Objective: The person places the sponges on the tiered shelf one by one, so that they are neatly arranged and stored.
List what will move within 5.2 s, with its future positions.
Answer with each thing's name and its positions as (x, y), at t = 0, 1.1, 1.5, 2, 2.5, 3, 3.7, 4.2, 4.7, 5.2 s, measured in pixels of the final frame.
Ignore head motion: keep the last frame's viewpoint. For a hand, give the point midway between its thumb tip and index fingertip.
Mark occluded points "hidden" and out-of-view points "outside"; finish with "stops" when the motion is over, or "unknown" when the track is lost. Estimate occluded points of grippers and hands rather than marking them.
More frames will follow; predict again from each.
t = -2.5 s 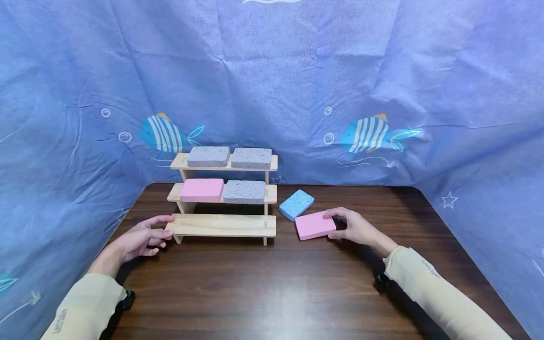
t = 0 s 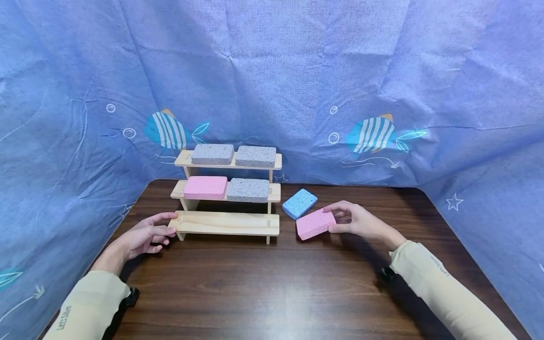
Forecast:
pink sponge: (316, 224) (314, 228) (311, 229) (297, 224) (275, 222) (252, 222) (216, 229) (211, 222) (207, 222) (203, 223)
right hand: (328, 221) (326, 228) (325, 227) (313, 221) (290, 221) (265, 221) (230, 225) (224, 220) (218, 224) (213, 229)

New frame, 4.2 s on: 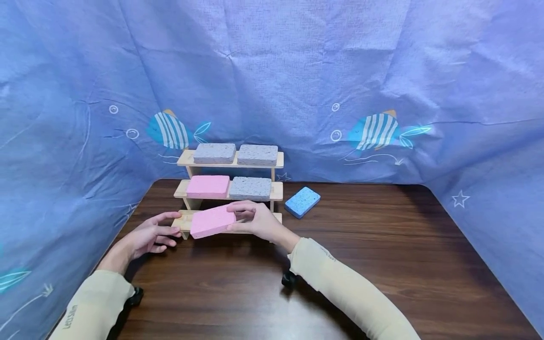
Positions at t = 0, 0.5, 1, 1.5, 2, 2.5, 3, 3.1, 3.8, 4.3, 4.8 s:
right hand: (226, 219) (220, 223) (215, 228) (214, 228) (215, 226) (217, 227) (229, 227) (234, 228) (294, 208) (308, 194) (307, 195)

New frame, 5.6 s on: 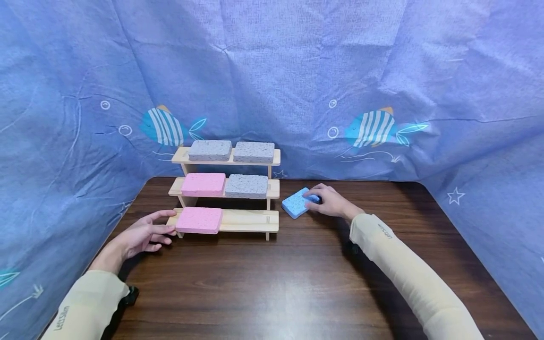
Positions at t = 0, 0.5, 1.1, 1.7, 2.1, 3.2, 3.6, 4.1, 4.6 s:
blue sponge: (300, 202) (305, 207) (315, 213) (318, 212) (318, 211) (317, 212) (317, 212) (316, 212) (311, 209)
right hand: (306, 201) (314, 211) (324, 218) (329, 218) (328, 218) (328, 219) (328, 220) (327, 220) (323, 215)

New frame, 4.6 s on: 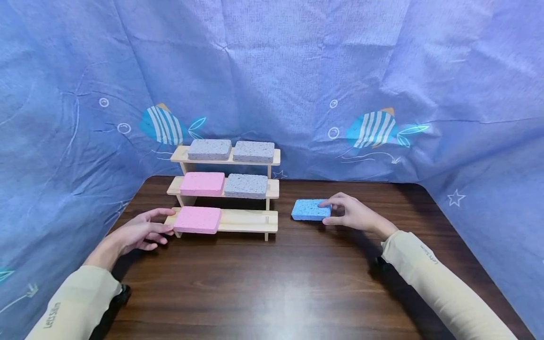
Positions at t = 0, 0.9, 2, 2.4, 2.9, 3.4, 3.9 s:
blue sponge: (311, 210) (301, 203) (259, 208) (252, 214) (250, 220) stops
right hand: (323, 215) (316, 208) (275, 214) (265, 221) (261, 225) stops

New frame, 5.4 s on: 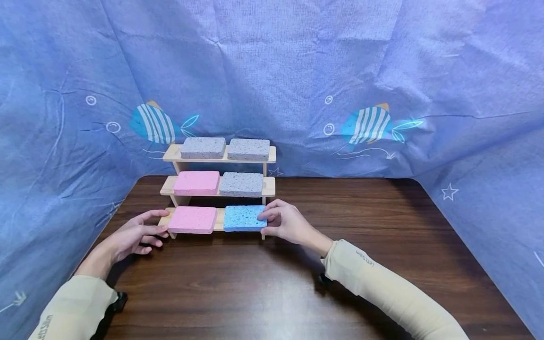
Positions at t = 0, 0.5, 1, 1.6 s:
right hand: (259, 227) (260, 228) (286, 202) unknown

